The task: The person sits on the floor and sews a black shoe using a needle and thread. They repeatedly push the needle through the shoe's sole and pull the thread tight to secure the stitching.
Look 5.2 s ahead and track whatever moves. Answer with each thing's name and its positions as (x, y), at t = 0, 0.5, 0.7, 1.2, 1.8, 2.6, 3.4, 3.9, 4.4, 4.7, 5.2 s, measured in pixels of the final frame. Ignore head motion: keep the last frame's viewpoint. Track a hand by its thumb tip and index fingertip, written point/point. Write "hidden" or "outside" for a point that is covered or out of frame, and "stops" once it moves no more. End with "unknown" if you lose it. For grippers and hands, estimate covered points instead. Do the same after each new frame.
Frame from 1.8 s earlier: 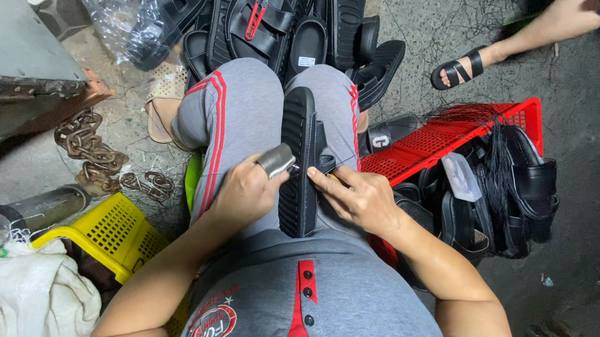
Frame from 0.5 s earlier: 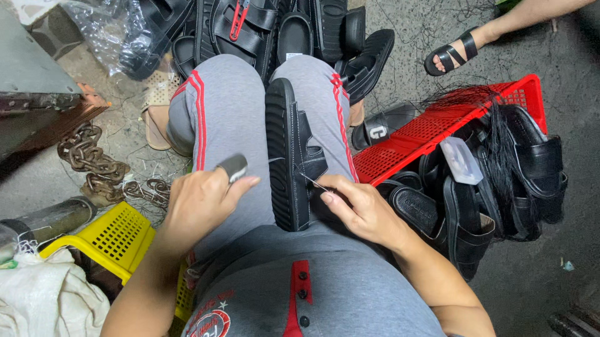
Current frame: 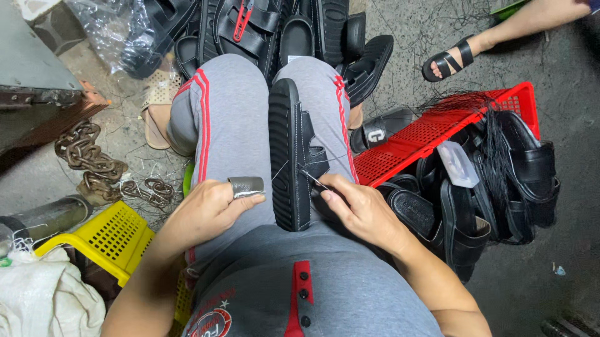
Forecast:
wooden-handled sewing awl: (325, 187) (353, 169) (342, 184) (328, 188) (329, 188) (321, 186) (321, 172) (321, 167) (320, 159) (311, 163) (317, 162)
dark sewing thread: (280, 170) (279, 171) (281, 171) (284, 168) (307, 172) (299, 173) (290, 138) (290, 138) (290, 138) (290, 138) (279, 153)
left hand: (247, 194)/(240, 208) (245, 194)/(238, 211) (238, 202)/(220, 219) (261, 182)/(254, 146) (304, 179)/(291, 132) (279, 104)/(282, 121) (267, 147)/(249, 80) (292, 186)/(281, 105) (294, 181)/(280, 101) (280, 175)/(263, 130) (268, 172)/(281, 160)
right hand: (325, 193)/(314, 181) (346, 176)/(339, 161) (345, 194)/(339, 185) (330, 196)/(327, 190) (327, 194)/(320, 187) (317, 191)/(316, 192) (326, 186)/(312, 159) (323, 179)/(307, 156) (314, 170)/(297, 154) (305, 173)/(294, 151) (314, 173)/(296, 162)

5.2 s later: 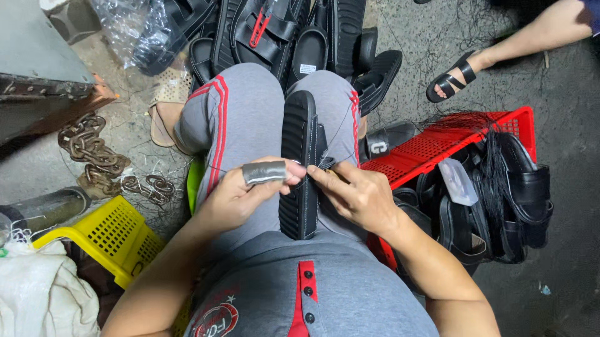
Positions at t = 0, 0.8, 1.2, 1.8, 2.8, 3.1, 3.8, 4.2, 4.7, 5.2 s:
wooden-handled sewing awl: (330, 173) (356, 192) (396, 167) (338, 193) (331, 179) (335, 179) (334, 174) (330, 177) (330, 174) (329, 162)
dark sewing thread: (298, 164) (325, 171) (331, 170) (323, 171) (307, 162) (310, 149) (303, 131) (295, 159) stops
left hand: (284, 182)/(298, 170) (280, 167)/(269, 171) (306, 183)/(285, 190) (310, 192)/(289, 201) (306, 91)/(305, 115) (320, 53)/(326, 71) (300, 4)/(293, 27) (257, 104)/(235, 90) (302, 192)/(301, 109) (302, 188)/(298, 104)
right hand: (326, 184)/(310, 172) (380, 205)/(354, 179) (387, 172)/(391, 155) (335, 203)/(331, 190) (325, 186)/(321, 167) (326, 185)/(323, 171) (318, 177)/(319, 177) (334, 190)/(321, 163) (336, 185)/(319, 161) (322, 177)/(312, 155)

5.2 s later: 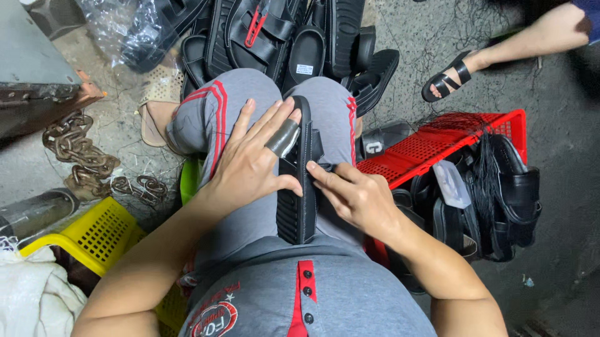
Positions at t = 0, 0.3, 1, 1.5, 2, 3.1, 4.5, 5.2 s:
black sandal with stitched ribbed sole: (298, 169) (297, 179) (308, 177) (309, 176) (309, 176) (302, 176) (302, 172) (299, 178)
wooden-handled sewing awl: (328, 173) (330, 181) (338, 181) (341, 198) (337, 195) (336, 186) (341, 172) (333, 176)
dark sewing thread: (292, 173) (290, 176) (297, 174) (319, 178) (316, 176) (313, 156) hidden (289, 174)
left hand: (300, 198)/(297, 114) (290, 194)/(281, 160) (293, 184)/(294, 181) (273, 169)/(268, 166) (303, 166)/(277, 183) (334, 24)/(332, 51) (310, 195)/(302, 110) (263, 193)/(253, 192)
right hand: (321, 187)/(311, 166) (322, 191)/(308, 177) (337, 188)/(316, 177) (365, 212)/(339, 193) (342, 206)/(331, 191) (319, 195)/(320, 193) (334, 182)/(311, 167) (323, 184)/(310, 172)

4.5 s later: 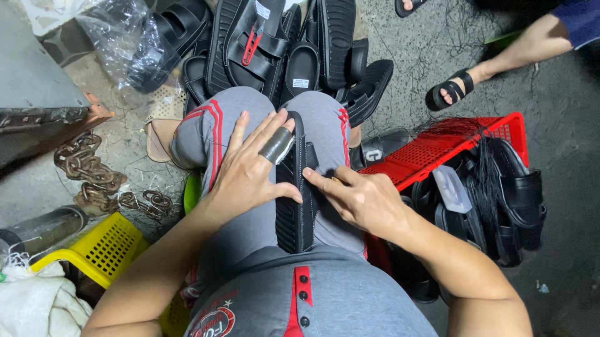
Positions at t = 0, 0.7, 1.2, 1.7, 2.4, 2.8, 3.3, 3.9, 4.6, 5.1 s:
black sandal with stitched ribbed sole: (296, 181) (294, 186) (296, 186) (301, 185) (301, 185) (301, 185) (301, 185) (300, 190) (300, 183) (302, 193)
wooden-handled sewing awl: (334, 179) (326, 183) (327, 180) (341, 200) (332, 198) (328, 197) (331, 201) (326, 198) (350, 184) (359, 195)
dark sewing thread: hidden (285, 184) (290, 177) (316, 184) (322, 191) (312, 183) (317, 183) (313, 192) (312, 155) (312, 168)
left hand: (305, 202)/(293, 122) (260, 203)/(251, 202) (282, 177)/(283, 178) (267, 166)/(267, 161) (303, 200)/(289, 205) (296, 202)/(276, 209) (301, 217)/(283, 215) (270, 169)/(279, 177) (320, 49)/(330, 68) (297, 65)/(309, 78)
right hand: (328, 190)/(304, 175) (316, 191)/(303, 181) (326, 187)/(307, 180) (366, 215)/(342, 194) (335, 209)/(324, 191) (333, 208)/(323, 192) (335, 212)/(326, 196) (327, 202)/(323, 187) (323, 187)/(324, 184) (336, 196)/(330, 186)

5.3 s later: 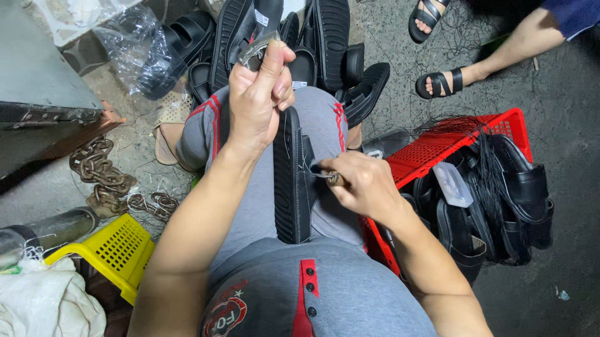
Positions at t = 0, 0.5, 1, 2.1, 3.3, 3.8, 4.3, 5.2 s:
wooden-handled sewing awl: (332, 178) (317, 172) (330, 175) (322, 163) (315, 155) (316, 163) (323, 158) (328, 181)
dark sewing thread: (300, 154) (289, 154) (295, 149) (283, 139) hidden hidden (284, 153) (320, 167)
left hand: (278, 46)/(291, 60) (265, 46)/(280, 59) (262, 50)/(278, 64) (233, 38)/(224, 49) (299, 177)/(285, 103) (271, 178)/(274, 173) (282, 165)/(280, 165) (303, 181)/(288, 180)
right hand: (330, 175)/(321, 165) (314, 167)/(304, 141) (331, 170)/(316, 145) (324, 175)/(314, 146) (314, 165)/(297, 153) (312, 171)/(296, 160) (319, 167)/(299, 155) (331, 190)/(325, 181)

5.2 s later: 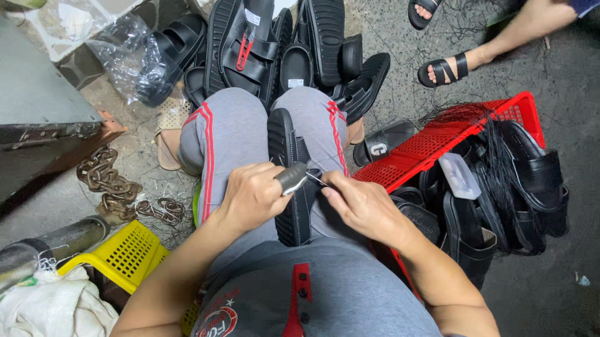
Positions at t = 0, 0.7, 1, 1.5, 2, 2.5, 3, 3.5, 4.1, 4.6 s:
black sandal with stitched ribbed sole: (291, 176) (291, 176) (291, 176) (287, 175) (288, 177) (288, 176) (283, 176) (280, 180) (279, 179) (284, 179)
wooden-handled sewing awl: (323, 183) (399, 154) (323, 181) (319, 155) (316, 170) (312, 164) (309, 158) (308, 157) (306, 156) (313, 158)
dark sewing thread: (310, 173) (277, 176) (299, 174) (285, 136) (260, 156) (260, 156) (260, 156) (260, 156) (264, 164) (270, 158)
left hand: (297, 186)/(282, 186) (260, 193)/(252, 205) (265, 197)/(271, 189) (277, 9)/(287, 26) (230, 111)/(209, 77) (292, 181)/(279, 109) (290, 175)/(271, 113) (283, 183)/(261, 133) (277, 182)/(256, 179) (269, 164)/(274, 154)
right hand: (327, 193)/(320, 183) (411, 160)/(398, 132) (318, 184)/(315, 176) (299, 174)/(302, 174) (320, 174)/(300, 154) (323, 168)/(296, 154) (304, 166)/(290, 156) (316, 167)/(291, 155) (302, 167)/(289, 159) (313, 162)/(294, 159)

